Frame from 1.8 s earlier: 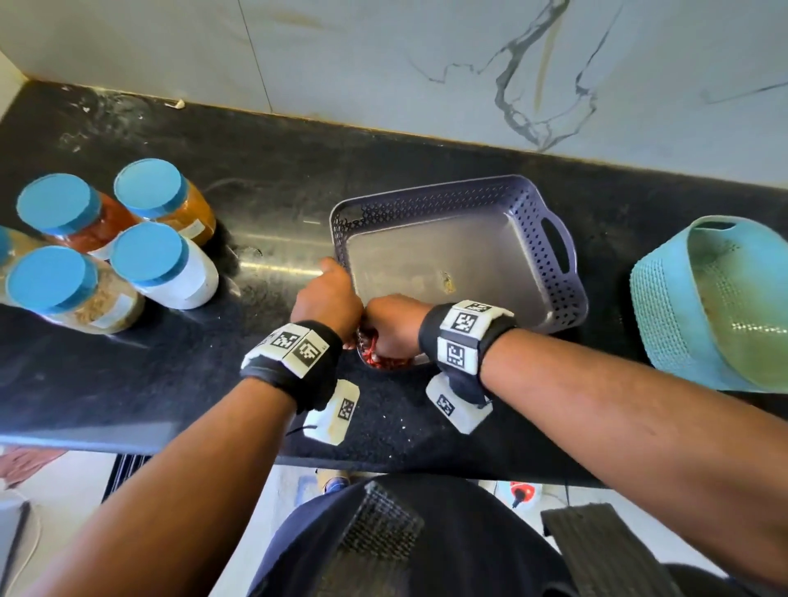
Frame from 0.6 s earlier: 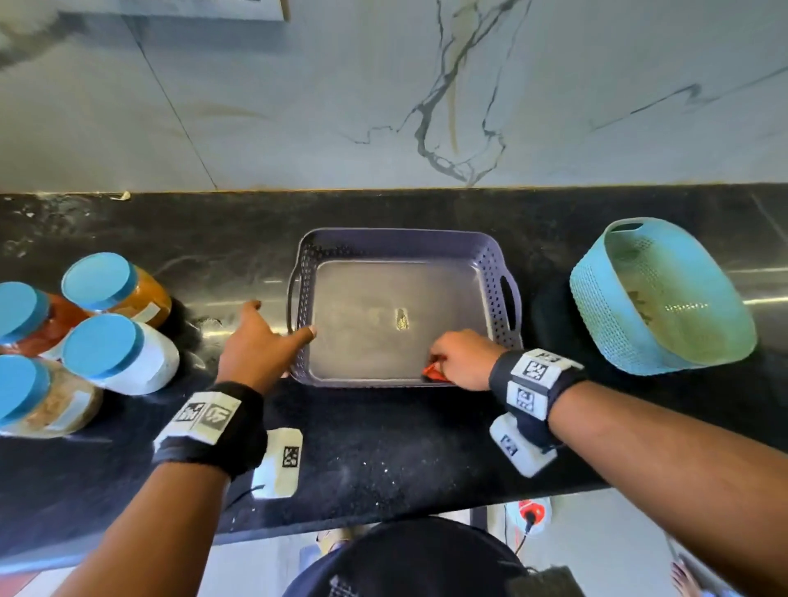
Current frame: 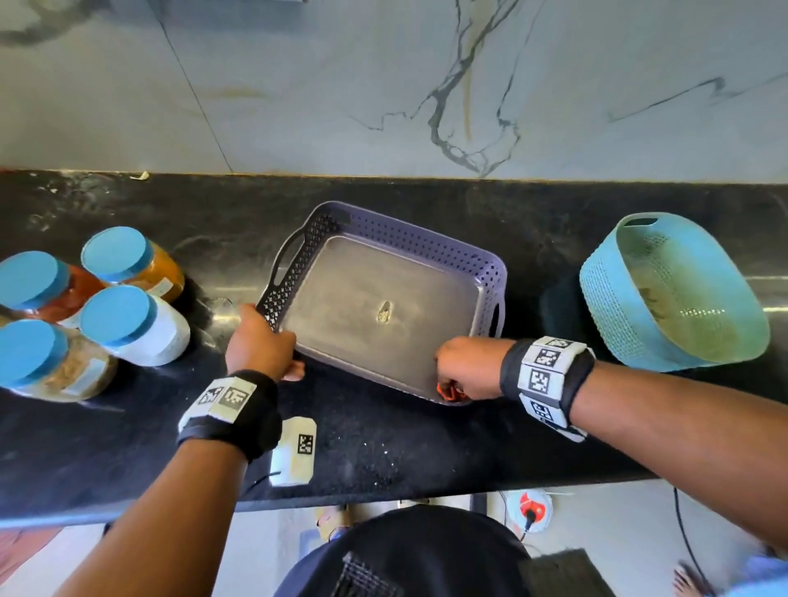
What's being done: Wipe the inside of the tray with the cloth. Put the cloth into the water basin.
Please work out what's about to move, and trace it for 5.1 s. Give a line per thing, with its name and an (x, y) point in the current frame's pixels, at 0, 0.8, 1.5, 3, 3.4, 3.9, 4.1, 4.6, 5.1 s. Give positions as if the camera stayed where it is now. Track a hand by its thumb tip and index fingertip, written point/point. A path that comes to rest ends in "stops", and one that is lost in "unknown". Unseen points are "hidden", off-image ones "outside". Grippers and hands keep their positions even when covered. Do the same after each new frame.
purple plastic tray: (384, 305) (364, 304) (356, 306) (430, 308) (430, 308) (430, 308) (430, 308) (430, 308) (399, 284)
red cloth: (451, 390) (406, 251) (371, 330) (536, 295) (696, 277) (651, 312) stops
left hand: (276, 336)/(266, 324) (276, 309)/(246, 295) (273, 318)/(256, 301) (482, 291)/(466, 251) (628, 310)/(628, 273) (592, 304)/(590, 266) (566, 291)/(563, 259) (390, 278)/(378, 260) (317, 286)/(265, 253)
right hand: (469, 380)/(467, 391) (409, 244)/(410, 244) (375, 323)/(370, 324) (543, 300)/(542, 289) (708, 272)/(716, 274) (670, 296)/(673, 304) (686, 281)/(685, 290) (543, 278)/(544, 283) (506, 280)/(511, 278)

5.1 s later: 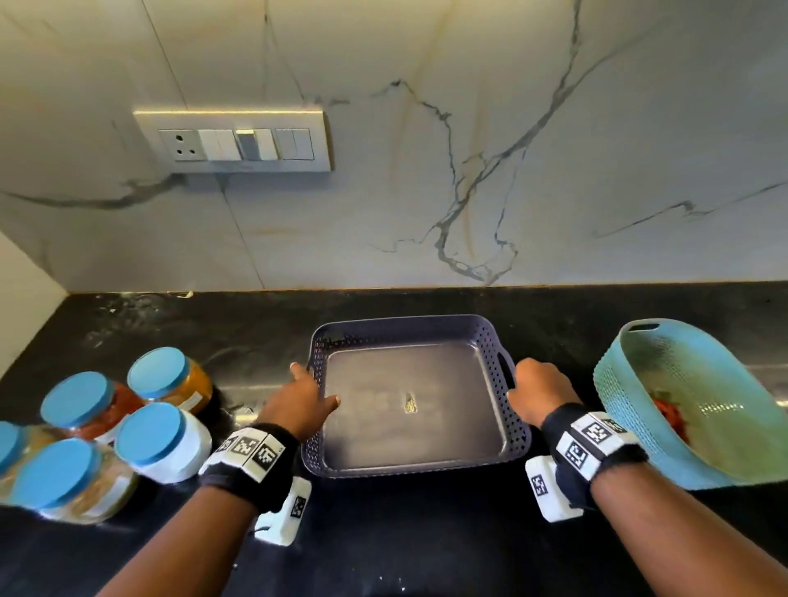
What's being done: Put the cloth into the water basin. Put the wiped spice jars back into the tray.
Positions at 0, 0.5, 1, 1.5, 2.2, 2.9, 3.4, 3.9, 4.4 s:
blue-lidded jar of brown spice: (76, 482) (76, 482) (76, 482) (98, 470) (208, 354) (346, 336) (348, 343) (342, 338) (342, 338)
blue-lidded jar of white powder: (165, 443) (165, 443) (165, 443) (168, 450) (316, 344) (394, 335) stops
left hand: (335, 397)/(288, 366) (258, 401)/(262, 370) outside (100, 468)/(41, 441) (211, 360)/(178, 294) (356, 343)/(345, 298) (359, 353)/(347, 306) (272, 348)/(257, 295) (120, 408)/(70, 369)
right hand: (517, 390)/(522, 387) (437, 360)/(419, 357) (193, 426)/(174, 404) (163, 480)/(136, 425) (302, 362)/(321, 303) (380, 345)/(399, 312) (379, 354)/(391, 311) (311, 324)/(322, 307) (172, 406)/(160, 340)

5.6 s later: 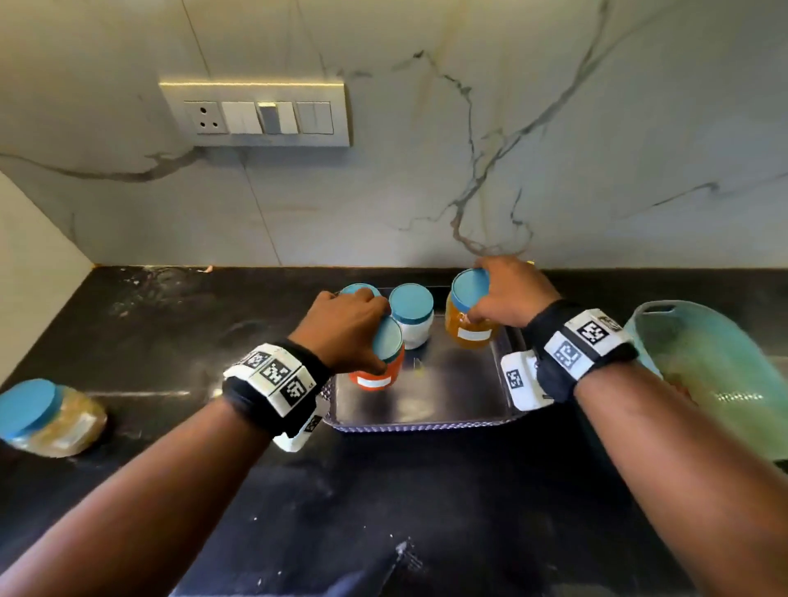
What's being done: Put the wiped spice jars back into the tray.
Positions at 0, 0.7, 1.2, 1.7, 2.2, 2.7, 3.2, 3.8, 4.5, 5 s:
purple plastic tray: (425, 363) (425, 363) (425, 363) (425, 363) (425, 363) (425, 363) (425, 363) (425, 363) (425, 347) (421, 314)
blue-lidded jar of red spice: (377, 354) (390, 353) (369, 362) (369, 362) (369, 362) (369, 362) (383, 354) (382, 354) (390, 301) (390, 301)
blue-lidded jar of orange spice: (470, 308) (456, 319) (464, 303) stops
blue-lidded jar of tan spice: (52, 418) (52, 418) (52, 418) (66, 413) (156, 364) (412, 331) (433, 361) (436, 354) (438, 302) (438, 302)
left hand: (395, 361)/(382, 315) (398, 365)/(394, 312) (293, 363)/(278, 332) (70, 407)/outside (153, 373)/(111, 326) (428, 306)/(403, 258) (378, 352)/(356, 314) (383, 365)/(357, 311) (324, 343)/(321, 348) (337, 303)/(330, 311)
right hand: (467, 321)/(477, 274) (456, 325)/(462, 267) (340, 329)/(330, 296) (220, 388)/(213, 355) (200, 390)/(189, 325) (408, 352)/(412, 283) (433, 374)/(442, 320) (441, 354)/(460, 310) (528, 364)/(533, 369) (518, 329)/(523, 325)

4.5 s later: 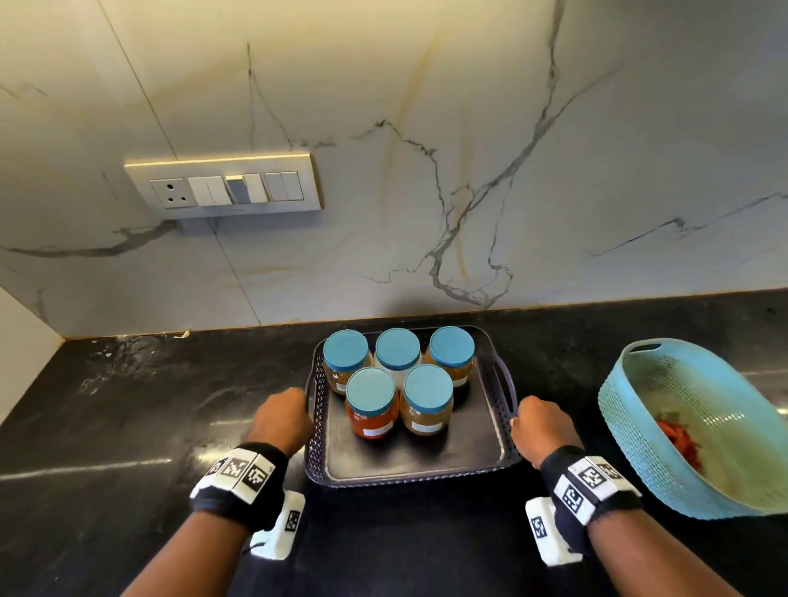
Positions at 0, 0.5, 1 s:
purple plastic tray: (411, 409) (406, 371) (405, 364)
left hand: (305, 412)/(302, 419) (318, 366)/(312, 374) (319, 360)/(315, 366)
right hand: (520, 418)/(526, 422) (507, 380)/(511, 374) (503, 370)/(508, 363)

